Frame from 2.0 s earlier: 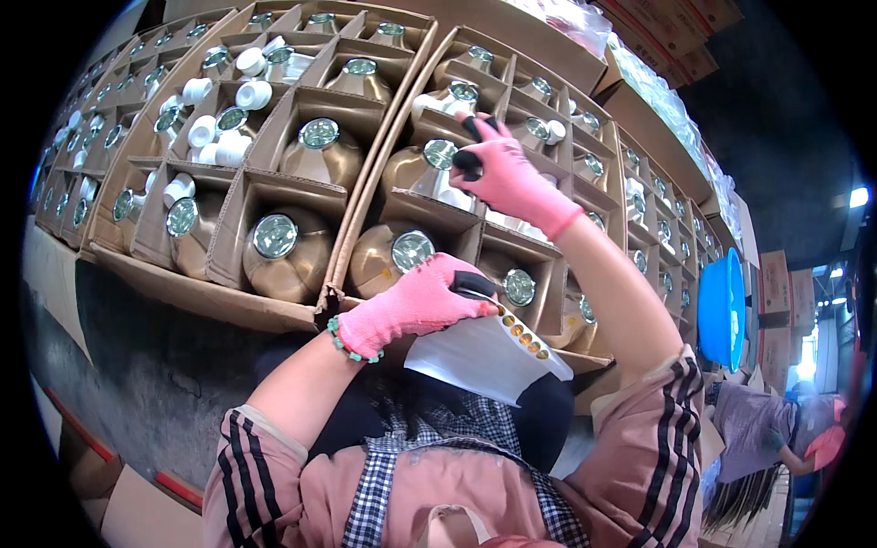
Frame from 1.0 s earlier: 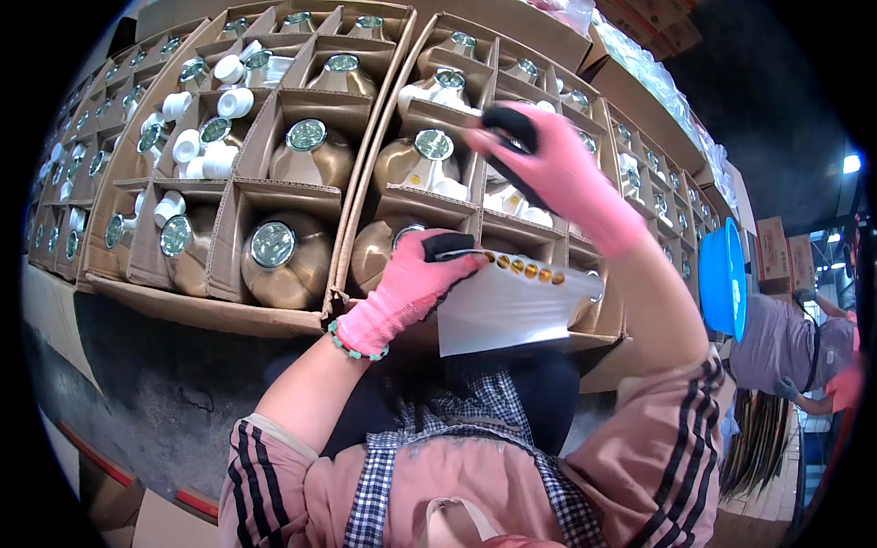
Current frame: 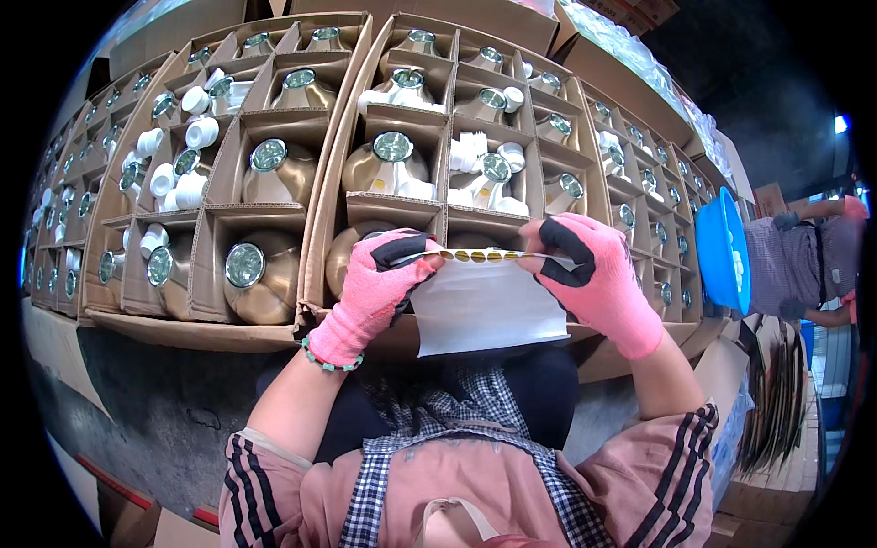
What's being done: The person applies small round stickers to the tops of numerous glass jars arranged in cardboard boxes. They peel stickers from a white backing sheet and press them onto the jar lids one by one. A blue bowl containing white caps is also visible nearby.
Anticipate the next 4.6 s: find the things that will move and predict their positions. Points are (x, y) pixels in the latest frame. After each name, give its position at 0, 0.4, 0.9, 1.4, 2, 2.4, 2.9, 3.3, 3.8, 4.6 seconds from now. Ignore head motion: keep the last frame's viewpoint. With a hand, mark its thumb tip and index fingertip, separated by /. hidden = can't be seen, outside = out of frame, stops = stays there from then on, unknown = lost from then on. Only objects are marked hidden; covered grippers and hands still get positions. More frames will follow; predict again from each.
white backing sheet with round gold stickers: (489, 301) (490, 303) (487, 304) (485, 306) (482, 299) (466, 295) (481, 251) (499, 273) (439, 300) (420, 308)
left hand: (434, 268)/(434, 253) (433, 276)/(438, 260) (429, 268)/(431, 250) (427, 260)/(425, 245) (421, 256)/(415, 245) (405, 255)/(403, 250) (437, 206)/(425, 192) (437, 247)/(442, 230) (367, 277)/(367, 258) (338, 276)/(337, 271)
right hand: (531, 263)/(538, 246) (535, 266)/(550, 257) (540, 277)/(537, 257) (535, 299)/(530, 290) (555, 136)/(558, 129) (541, 138)/(532, 125) (578, 113)/(575, 105) (522, 226)/(537, 208) (486, 246)/(477, 224) (460, 261)/(441, 238)

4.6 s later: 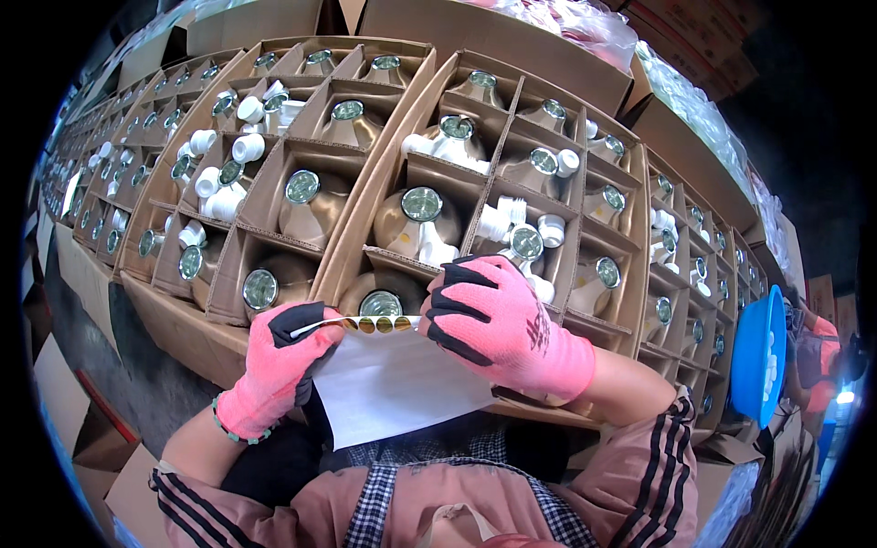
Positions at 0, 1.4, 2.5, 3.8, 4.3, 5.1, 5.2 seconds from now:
white backing sheet with round gold stickers: (397, 381) (396, 338) (380, 359) (375, 314) stops
left hand: (332, 330)/(336, 323) (354, 298)/(355, 287) (339, 332)/(341, 311) (307, 285)/(309, 281) stops
right hand: (449, 346)/(429, 324) (534, 150)/(536, 128) (430, 317)/(413, 295) (467, 130)/(474, 125) (474, 127)/(478, 122) (454, 153)/(448, 144) (451, 153)/(447, 143)

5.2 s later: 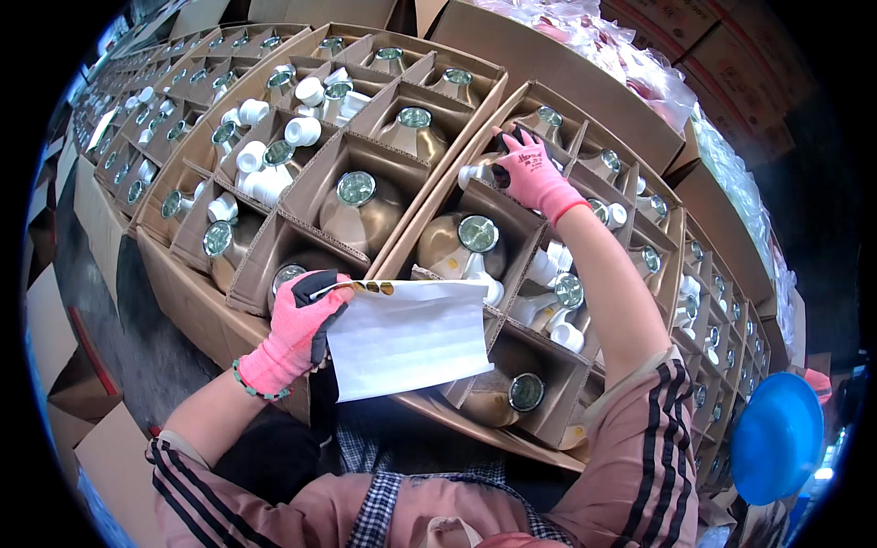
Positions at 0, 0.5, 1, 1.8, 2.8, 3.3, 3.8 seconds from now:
white backing sheet with round gold stickers: (410, 338) (409, 334) (454, 382) (452, 401) (439, 362) stops
left hand: (347, 293)/(348, 287) (349, 292)/(351, 283) (403, 359)/(404, 335) (416, 362)/(417, 350) (385, 325)/(375, 320) (386, 335)/(380, 331) (402, 329)/(399, 315)
right hand: (506, 183)/(504, 172) (519, 150)/(531, 127) (495, 347)/(506, 318) (506, 377)/(491, 360) (659, 204)/(661, 207) (643, 214)/(651, 205) (653, 206)/(653, 195)

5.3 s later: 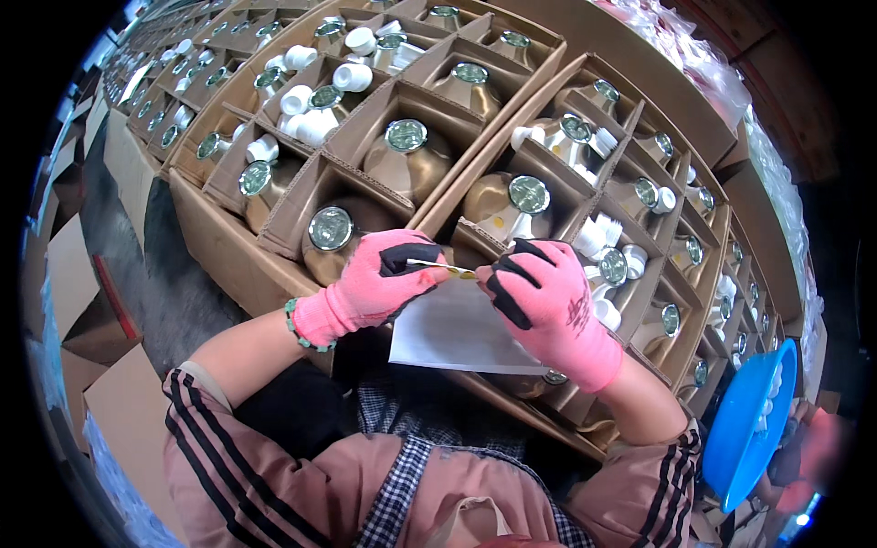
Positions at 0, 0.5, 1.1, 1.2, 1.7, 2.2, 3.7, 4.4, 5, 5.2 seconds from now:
white backing sheet with round gold stickers: (459, 325) (465, 324) (476, 329) (476, 330) (478, 330) (468, 325) (458, 325) (466, 332) (473, 333) (472, 341)
left hand: (438, 279)/(437, 262) (428, 277)/(429, 272) (427, 285)/(429, 276) (427, 287)/(429, 278) (431, 289)/(430, 285) (426, 276)/(427, 266) (431, 267)/(431, 261) (421, 279)/(420, 275) (449, 292)/(449, 277) (444, 297)/(449, 286)
right hand: (503, 300)/(495, 278) (495, 314)/(485, 291) (656, 150)/(664, 145) (645, 153)/(652, 146) (649, 151)/(649, 134) (622, 170)/(631, 154) (491, 306)/(478, 284) (571, 144)/(572, 114) (597, 90)/(587, 77) (592, 100)/(590, 86)

